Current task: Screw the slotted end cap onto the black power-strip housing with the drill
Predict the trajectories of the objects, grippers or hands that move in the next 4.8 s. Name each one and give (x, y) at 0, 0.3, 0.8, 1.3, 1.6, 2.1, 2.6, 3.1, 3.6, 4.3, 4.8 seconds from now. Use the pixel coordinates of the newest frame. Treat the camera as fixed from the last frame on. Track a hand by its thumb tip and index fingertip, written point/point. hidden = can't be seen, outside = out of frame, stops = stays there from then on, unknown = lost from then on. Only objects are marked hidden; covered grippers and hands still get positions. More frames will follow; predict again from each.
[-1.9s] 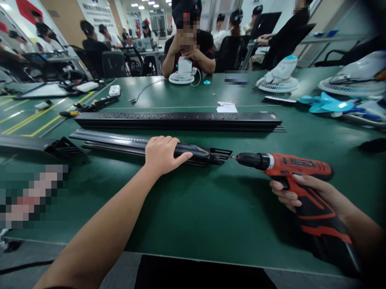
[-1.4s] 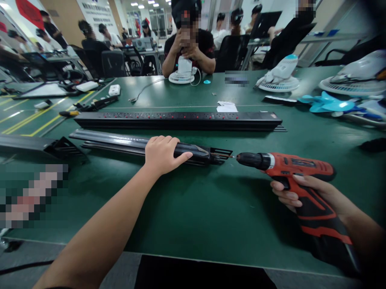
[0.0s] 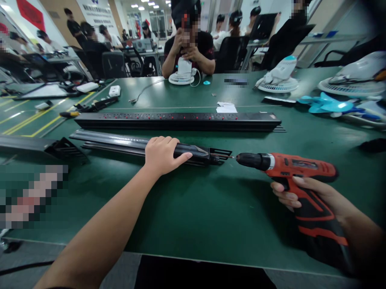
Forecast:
red and black cordless drill: (301, 187) (301, 187) (301, 187) (301, 186) (303, 186) (303, 186) (304, 186) (304, 187) (303, 187) (315, 184) (307, 186)
right hand: (293, 180)/(281, 186) (295, 180)/(280, 185) (294, 180)/(280, 185) (296, 178)/(278, 184) (303, 179)/(277, 182) (310, 178)/(279, 181) (325, 168)/(273, 163) (328, 166)/(275, 164) (303, 175)/(277, 184) (305, 168)/(287, 180) (301, 171)/(277, 181)

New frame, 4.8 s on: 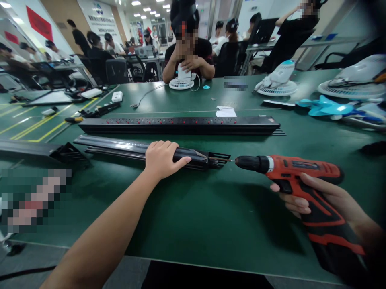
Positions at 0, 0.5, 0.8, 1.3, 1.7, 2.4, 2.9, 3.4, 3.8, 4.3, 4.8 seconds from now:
right hand: (299, 175)/(275, 185) (299, 181)/(277, 190) (298, 187)/(280, 191) (294, 188)/(278, 186) (298, 184)/(275, 183) (293, 188)/(276, 185) stops

